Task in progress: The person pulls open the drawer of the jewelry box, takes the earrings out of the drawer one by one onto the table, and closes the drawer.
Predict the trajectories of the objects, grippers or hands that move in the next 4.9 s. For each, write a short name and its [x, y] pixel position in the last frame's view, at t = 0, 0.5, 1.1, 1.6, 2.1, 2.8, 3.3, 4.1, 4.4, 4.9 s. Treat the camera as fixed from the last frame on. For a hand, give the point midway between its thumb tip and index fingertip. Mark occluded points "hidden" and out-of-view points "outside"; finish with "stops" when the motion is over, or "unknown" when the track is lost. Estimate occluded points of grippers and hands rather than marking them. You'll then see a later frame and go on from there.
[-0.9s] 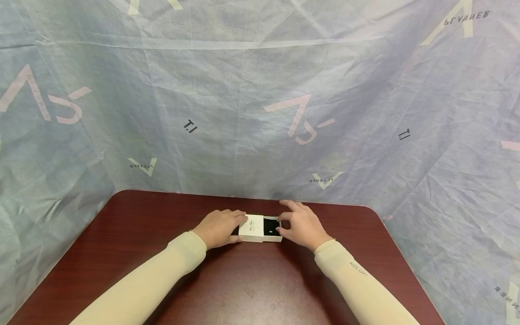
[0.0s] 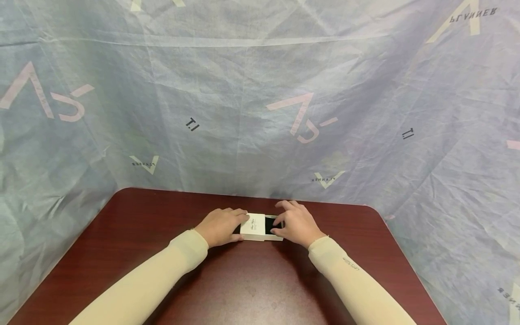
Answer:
small silver earring: hidden hidden hidden hidden hidden hidden [273, 227] [278, 226] [281, 225] [287, 226]
right hand: [274, 230] [273, 231] [273, 233] [274, 234] [274, 233] [273, 232] [274, 232] [280, 228] [283, 227] [290, 227]

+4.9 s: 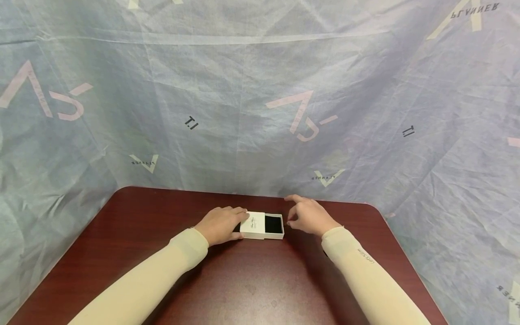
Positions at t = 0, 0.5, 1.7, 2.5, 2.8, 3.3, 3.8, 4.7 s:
small silver earring: [287, 224] [292, 227] [298, 227] hidden hidden hidden hidden hidden
right hand: [290, 225] [296, 228] [303, 234] [299, 232] [295, 230] [286, 230] [283, 230] [278, 229]

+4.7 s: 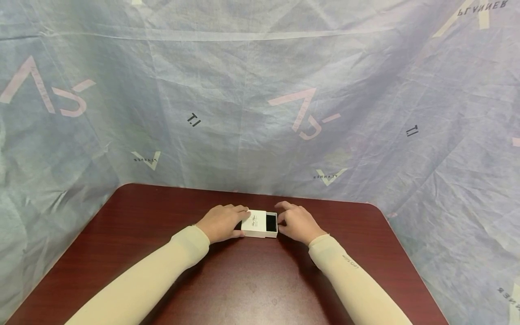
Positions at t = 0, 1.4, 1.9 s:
right hand: [279, 227] [272, 227] [267, 225]

